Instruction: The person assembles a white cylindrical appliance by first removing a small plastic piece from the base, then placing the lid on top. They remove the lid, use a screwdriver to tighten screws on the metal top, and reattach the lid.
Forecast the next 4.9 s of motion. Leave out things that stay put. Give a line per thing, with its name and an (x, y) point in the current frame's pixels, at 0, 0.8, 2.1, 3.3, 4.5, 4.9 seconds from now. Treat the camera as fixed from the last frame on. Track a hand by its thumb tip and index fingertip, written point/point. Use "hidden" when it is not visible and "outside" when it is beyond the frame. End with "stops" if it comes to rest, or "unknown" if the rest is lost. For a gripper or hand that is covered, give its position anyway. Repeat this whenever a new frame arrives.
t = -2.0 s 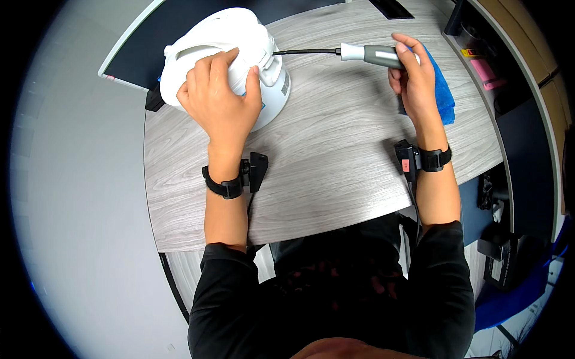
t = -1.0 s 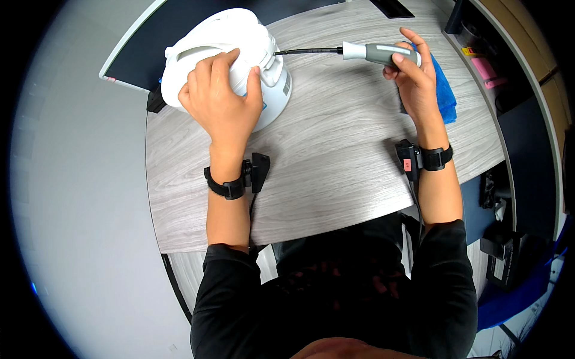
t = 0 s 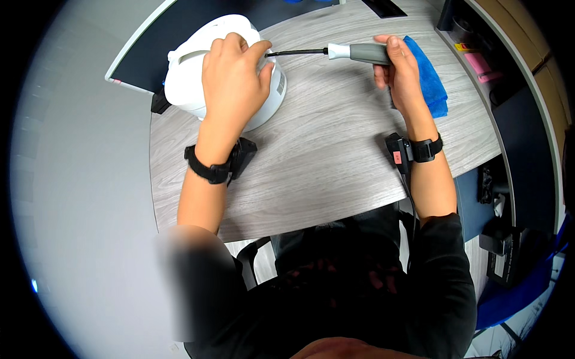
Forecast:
gray and white screwdriver: (339, 51) (362, 53) (378, 45) (454, 72) (317, 57) (298, 49)
left hand: (269, 65)/(269, 46) (266, 53)/(268, 48) (362, 102)/(366, 102) (411, 117)/(417, 103) (257, 82)/(227, 56) (235, 85)/(223, 68)
right hand: (378, 44)/(373, 38) (382, 36)/(377, 47) (398, 50)/(399, 53) (441, 89)/(440, 90) (344, 71)/(350, 67) (318, 67)/(319, 59)

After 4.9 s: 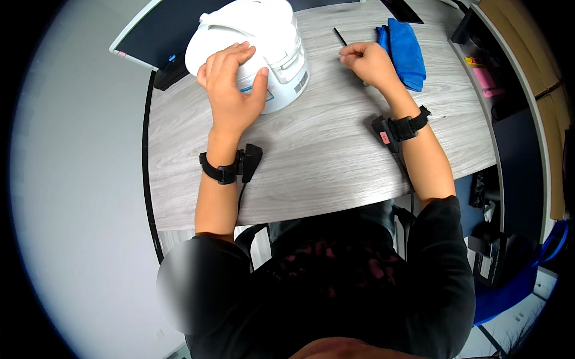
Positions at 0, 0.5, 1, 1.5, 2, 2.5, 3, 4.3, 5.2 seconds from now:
small white plastic hinge cover: (289, 68) (289, 68) (270, 83) (269, 85) (269, 86) (267, 87) (268, 92) (273, 96) (270, 89)
left hand: (265, 69)/(254, 50) (221, 52)/(232, 56) (247, 94)/(244, 85) (245, 92)/(243, 88) (248, 91)/(244, 89) (247, 95)/(243, 93) (248, 98)/(244, 94) (255, 106)/(255, 97) (257, 102)/(253, 90)
right hand: (342, 60)/(343, 52) (305, 71)/(301, 69) (295, 76)/(292, 73) (289, 80)/(291, 78) (289, 79)/(292, 77) (290, 83)/(293, 80) (292, 88)/(293, 82) (295, 88)/(296, 82) (295, 81)/(293, 74)

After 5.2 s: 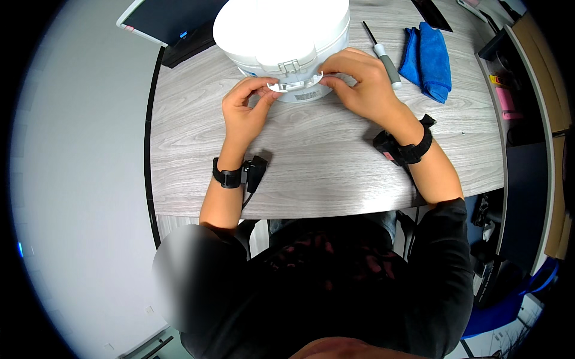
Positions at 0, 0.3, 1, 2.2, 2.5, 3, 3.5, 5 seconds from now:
small white plastic hinge cover: (296, 84) (294, 92) (292, 91) (375, 85) (414, 89) (419, 81) (411, 85) (411, 85)
left hand: (278, 95)/(274, 82) (277, 98)/(277, 86) (276, 96)/(275, 83) (358, 114)/(368, 87) (415, 120)/(417, 100) (403, 127)/(412, 105) (309, 60)/(281, 28) (246, 76)/(217, 48)
right hand: (323, 79)/(322, 71) (323, 82)/(322, 76) (321, 84)/(323, 79) (397, 105)/(396, 101) (427, 107)/(426, 103) (431, 96)/(433, 88) (361, 51)/(361, 30) (323, 48)/outside

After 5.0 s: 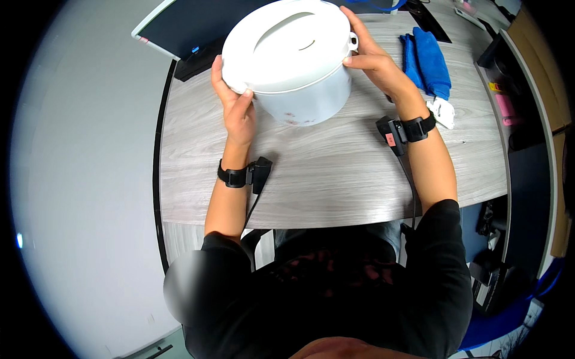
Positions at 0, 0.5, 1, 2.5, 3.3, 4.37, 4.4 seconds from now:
white rice cooker: (288, 59) (286, 63) (285, 65) (281, 65) (277, 68) (270, 70) (270, 71)
left hand: (252, 92)/(218, 56) (247, 93)/(221, 54) (241, 97)/(223, 54) (245, 98)/(204, 62) (241, 99)/(211, 60) (250, 99)/(211, 65) (251, 99)/(210, 65)
right hand: (342, 65)/(342, 10) (341, 70)/(340, 12) (340, 69)/(340, 12) (332, 76)/(338, 13) (329, 79)/(338, 15) (347, 79)/(345, 11) (347, 78)/(346, 11)

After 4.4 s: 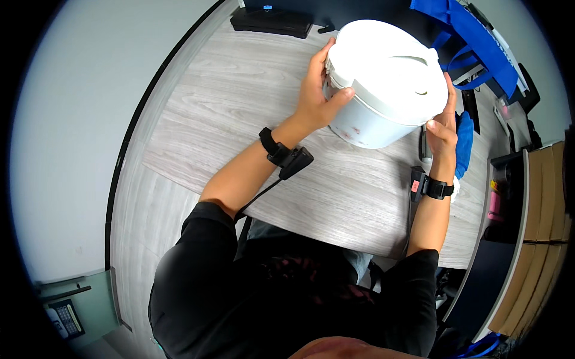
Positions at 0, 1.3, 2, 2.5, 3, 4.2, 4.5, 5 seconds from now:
left hand: (354, 92)/(332, 42) (344, 80)/(327, 36) (333, 84)/(312, 37) (345, 93)/(319, 37) (342, 94)/(322, 38) (345, 91)/(314, 38) (336, 83)/(301, 38) (324, 71)/(323, 39)
right hand: (426, 123)/(443, 74) (417, 121)/(445, 76) (413, 121)/(437, 70) (419, 122)/(438, 72) (419, 122)/(438, 72) (415, 120)/(439, 70) (421, 118)/(437, 74) (421, 113)/(429, 68)

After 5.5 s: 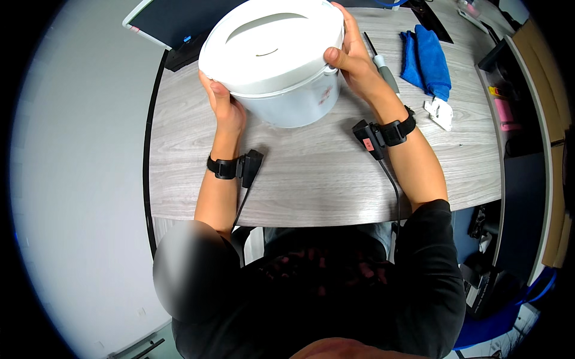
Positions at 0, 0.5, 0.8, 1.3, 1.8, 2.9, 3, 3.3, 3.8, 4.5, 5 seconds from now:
white rice cooker: (274, 60) (271, 60) (266, 61) (267, 61) (264, 61) (265, 64) (264, 65) (265, 67) (266, 66) (296, 61) (286, 68)
left hand: (205, 85)/(213, 53) (200, 85)/(214, 56) (190, 82)/(190, 57) (209, 69)/(194, 53) (215, 68)/(197, 52) (202, 81)/(197, 56) (207, 83)/(198, 57) (200, 81)/(199, 54) (213, 87)/(200, 56) (245, 84)/(222, 55) (252, 87)/(225, 49)
right hand: (323, 59)/(332, 7) (311, 66)/(327, 9) (327, 52)/(325, 10) (314, 23)/(318, 9) (274, 10)/(270, 15) outside outside (274, 7)/(273, 13) (302, 9)/(289, 1) (365, 17)/(358, 11) (304, 101)/(293, 53)

